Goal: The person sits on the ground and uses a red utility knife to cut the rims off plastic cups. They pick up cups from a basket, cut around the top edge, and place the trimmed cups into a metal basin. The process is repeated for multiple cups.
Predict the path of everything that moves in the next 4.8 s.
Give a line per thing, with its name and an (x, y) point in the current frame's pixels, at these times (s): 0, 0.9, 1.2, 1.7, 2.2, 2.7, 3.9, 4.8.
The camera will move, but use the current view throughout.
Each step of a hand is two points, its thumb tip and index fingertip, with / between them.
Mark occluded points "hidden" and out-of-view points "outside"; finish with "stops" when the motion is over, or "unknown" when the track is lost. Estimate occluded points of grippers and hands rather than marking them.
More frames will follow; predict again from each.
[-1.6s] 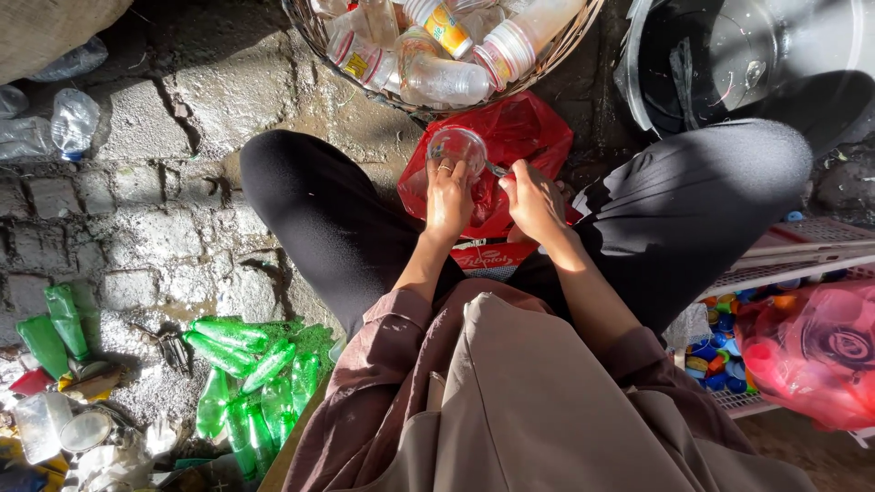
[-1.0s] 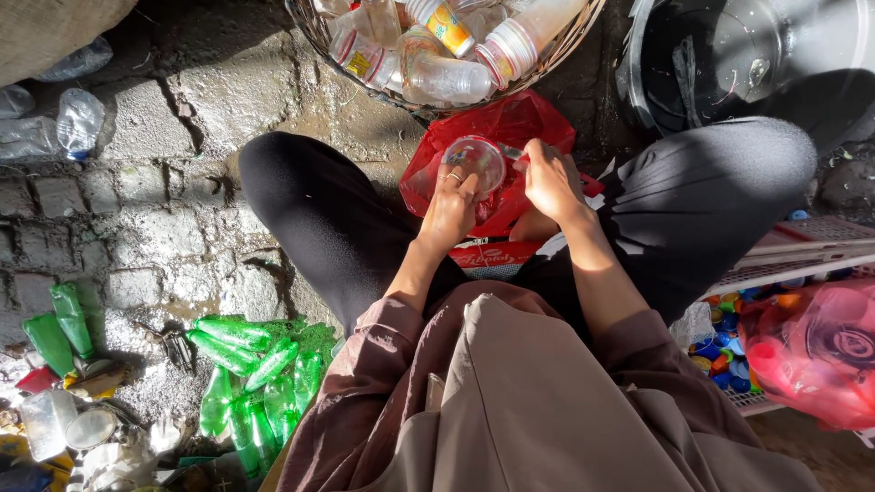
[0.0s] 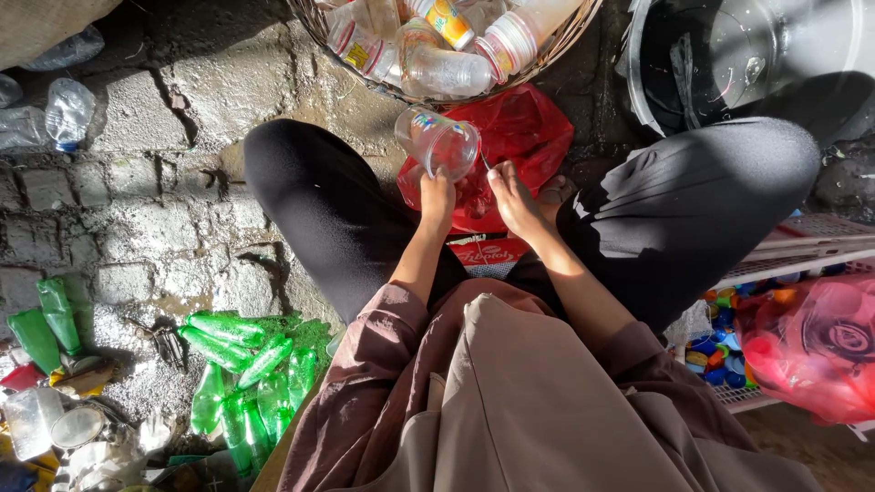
clear plastic cup with printed logo: (437, 142) (434, 145) (443, 153) (440, 150) (443, 157) (441, 163) (425, 158) (449, 163)
red utility knife: (495, 178) (501, 185) (490, 198) (499, 191) (506, 191) (506, 175) (489, 185) (507, 164)
left hand: (447, 166)/(448, 172) (458, 168)/(447, 173) (445, 184)/(439, 183) (436, 176)/(433, 179) (436, 180)/(433, 184) (445, 188)/(439, 182) (441, 179)/(455, 189) (461, 187)/(466, 198)
right hand: (490, 171)/(490, 177) (503, 200)/(502, 161) (498, 211)/(495, 176) (496, 194)/(495, 167) (503, 200)/(496, 165) (487, 180)/(496, 174) (478, 169)/(483, 179) (489, 165)/(510, 159)

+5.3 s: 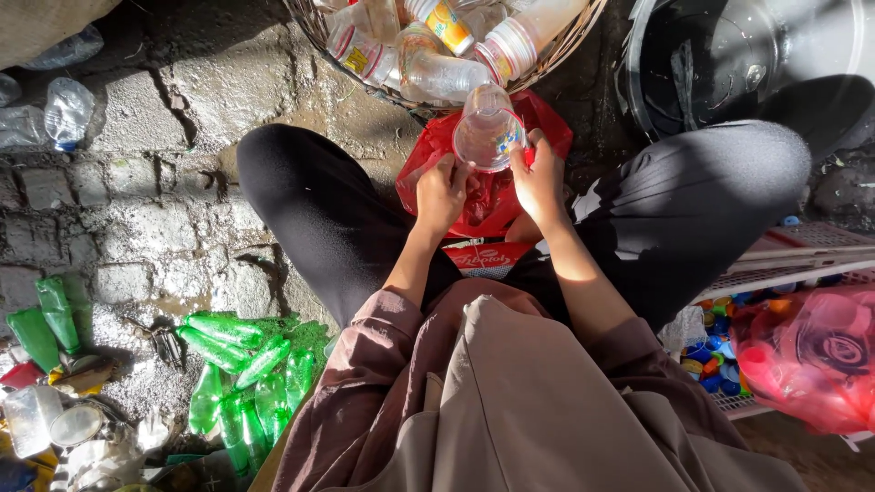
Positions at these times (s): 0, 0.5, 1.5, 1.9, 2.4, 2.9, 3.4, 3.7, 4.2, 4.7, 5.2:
clear plastic cup with printed logo: (488, 130) (487, 142) (454, 137) (455, 149) (445, 140) (448, 142) (454, 148) (450, 141) (457, 145) (470, 155) (455, 142)
red utility knife: (528, 156) (535, 166) (502, 183) (512, 164) (497, 182) (499, 178) (512, 166) (499, 181) (511, 162) (519, 161) (506, 166)
left hand: (474, 164)/(464, 178) (468, 177)/(462, 133) (460, 168)/(465, 164) (464, 177)/(467, 168) (453, 175)/(462, 164) (455, 174)/(466, 165) (461, 179)/(470, 169) (456, 173)/(469, 162) (465, 179)/(476, 172) (487, 178)/(481, 180) (479, 169)/(469, 170)
right hand: (511, 145)/(517, 152) (518, 150)/(518, 157) (493, 184)/(499, 179) (508, 169)/(509, 163) (492, 182)/(497, 181) (498, 178)/(501, 174) (506, 169)/(512, 165) (498, 182)/(500, 180) (508, 162)/(512, 164) (513, 162)/(515, 162) (503, 161)/(504, 167)

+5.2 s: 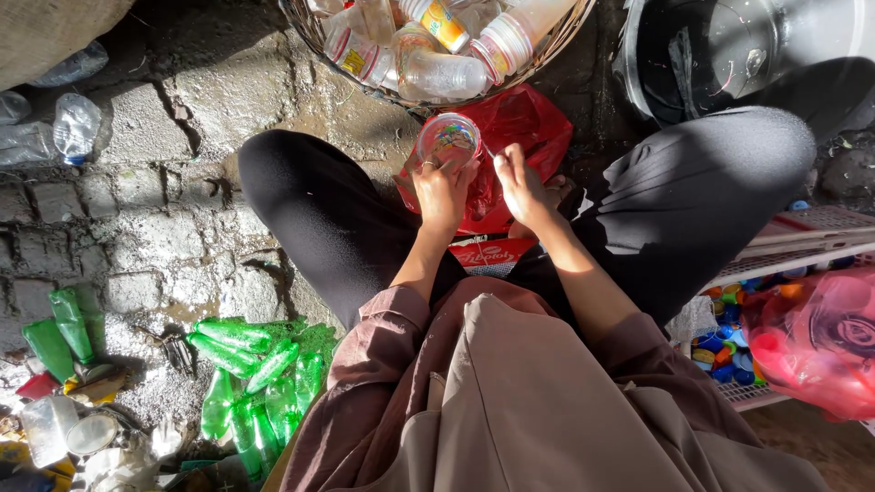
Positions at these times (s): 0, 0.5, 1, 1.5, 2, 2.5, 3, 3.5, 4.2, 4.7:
clear plastic cup with printed logo: (448, 142) (452, 152) (447, 149) (450, 144) (474, 152) (463, 150) (465, 152) (437, 146) (446, 164) (473, 150)
red utility knife: (500, 164) (503, 163) (497, 178) (502, 175) (527, 157) (507, 173) (519, 162) (488, 193) (527, 167) (517, 161)
left hand: (474, 168)/(464, 169) (473, 177)/(465, 175) (463, 176)/(461, 168) (461, 177)/(462, 166) (474, 184)/(481, 173) (466, 161)/(453, 156) (474, 173)/(474, 177) (446, 165)/(454, 170) (459, 189)/(457, 199) (473, 164)/(446, 175)
right hand: (497, 159)/(499, 165) (499, 165)/(503, 163) (493, 178)/(497, 173) (497, 175)/(506, 166) (502, 140)/(510, 153) (483, 167)/(488, 171) (496, 157)/(502, 156) (490, 197)/(489, 184) (499, 164)/(515, 155) (494, 153)/(505, 165)

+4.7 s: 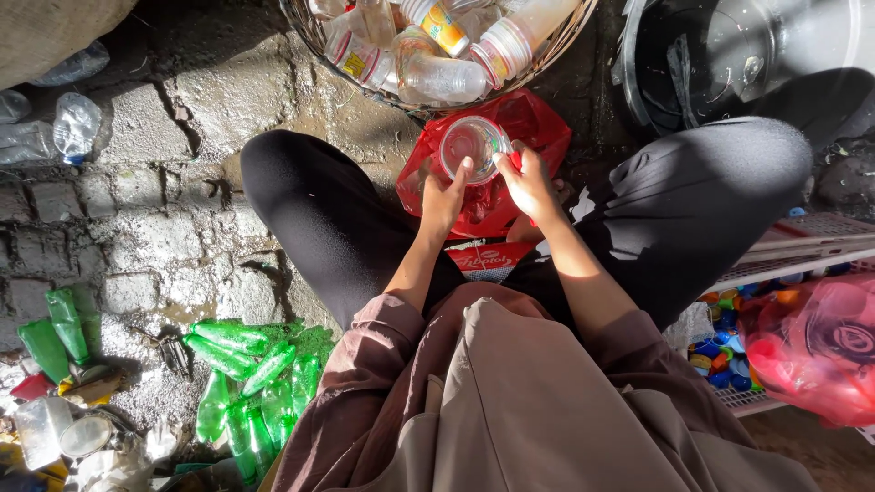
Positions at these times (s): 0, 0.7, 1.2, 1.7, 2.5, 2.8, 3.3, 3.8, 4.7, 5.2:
clear plastic cup with printed logo: (472, 149) (428, 141) (430, 130) (448, 147) (460, 155) (468, 160) (462, 171) (465, 175) (457, 171) (457, 172)
red utility knife: (515, 160) (482, 190) (492, 182) (511, 159) (493, 169) (492, 163) (503, 153) (517, 147) (481, 180) (487, 174)
left hand: (472, 163)/(444, 174) (437, 162)/(449, 171) (446, 161)/(439, 162) (453, 173)/(454, 183) (462, 178)/(457, 139) (466, 178)/(464, 146) (460, 179)/(460, 150) (462, 179)/(462, 150) (458, 181)/(459, 143) (454, 183)/(463, 143)
right hand: (492, 152)/(503, 164) (478, 195)/(479, 174) (494, 182)/(483, 163) (485, 156)/(503, 156) (485, 163)/(494, 159) (487, 165)/(494, 159) (497, 153)/(506, 152) (502, 144)/(518, 142) (475, 183)/(481, 174) (483, 172)/(487, 170)

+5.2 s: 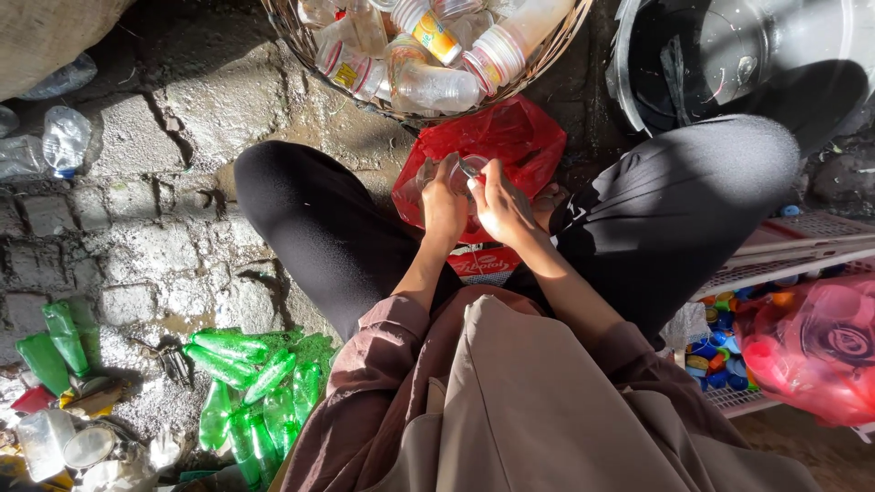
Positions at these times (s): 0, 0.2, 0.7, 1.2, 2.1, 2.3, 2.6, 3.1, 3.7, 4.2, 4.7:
clear plastic cup with printed logo: (453, 178) (448, 178) (459, 191) (464, 179) (449, 175) (447, 177) (448, 181) (460, 183) (459, 168) (469, 173) (469, 190)
red utility knife: (483, 179) (478, 174) (495, 165) (501, 164) (475, 181) (472, 185) (487, 168) (503, 158) (497, 167) (474, 187) (505, 161)
left hand: (449, 189)/(458, 149) (450, 191)/(457, 155) (474, 181)/(456, 169) (447, 185)/(447, 149) (456, 185)/(446, 154) (453, 183)/(449, 153) (452, 186)/(453, 154) (451, 181)/(451, 156) (450, 181)/(448, 142) (462, 186)/(453, 145) (461, 191)/(470, 164)
right hand: (479, 178)/(483, 175) (477, 172)/(492, 161) (488, 168)/(491, 161) (489, 167)/(499, 161) (471, 175)/(478, 175) (466, 182)/(477, 178) (485, 170)/(493, 169) (490, 157)/(510, 152) (488, 169)/(494, 168) (462, 189)/(474, 180) (480, 166)/(500, 160)

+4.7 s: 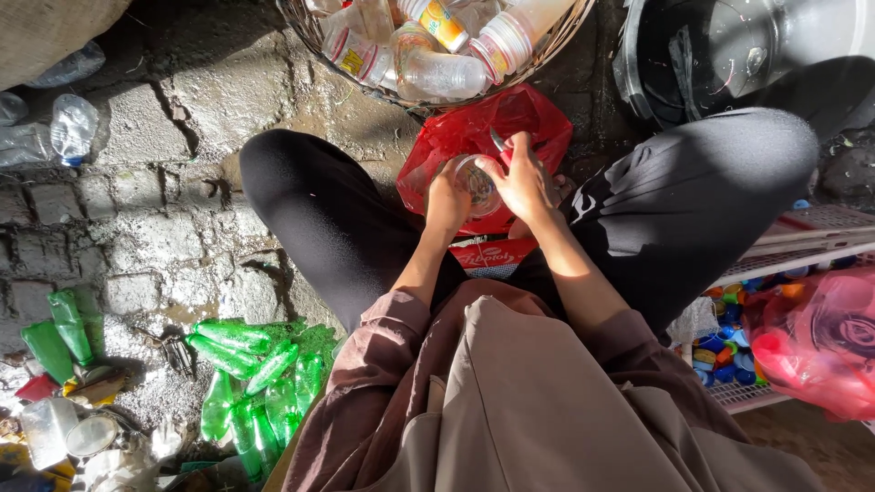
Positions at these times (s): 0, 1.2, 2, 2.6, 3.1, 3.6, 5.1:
clear plastic cup with printed logo: (472, 184) (438, 146) (435, 156) (466, 157) (441, 145) (443, 157) (444, 157)
red utility knife: (507, 154) (484, 185) (492, 164) (508, 152) (500, 160) (506, 161) (490, 172)
left hand: (463, 185)/(473, 158) (451, 161)/(453, 180) (447, 173)/(447, 186) (468, 179)/(460, 196) (456, 164)/(455, 178) (458, 179)/(449, 184) (449, 180)/(436, 134)
right hand: (482, 160)/(502, 154) (489, 191)/(486, 178) (479, 167)/(489, 163) (487, 156)/(499, 157) (496, 159)/(497, 167) (493, 168)/(501, 162) (480, 174)/(485, 168)

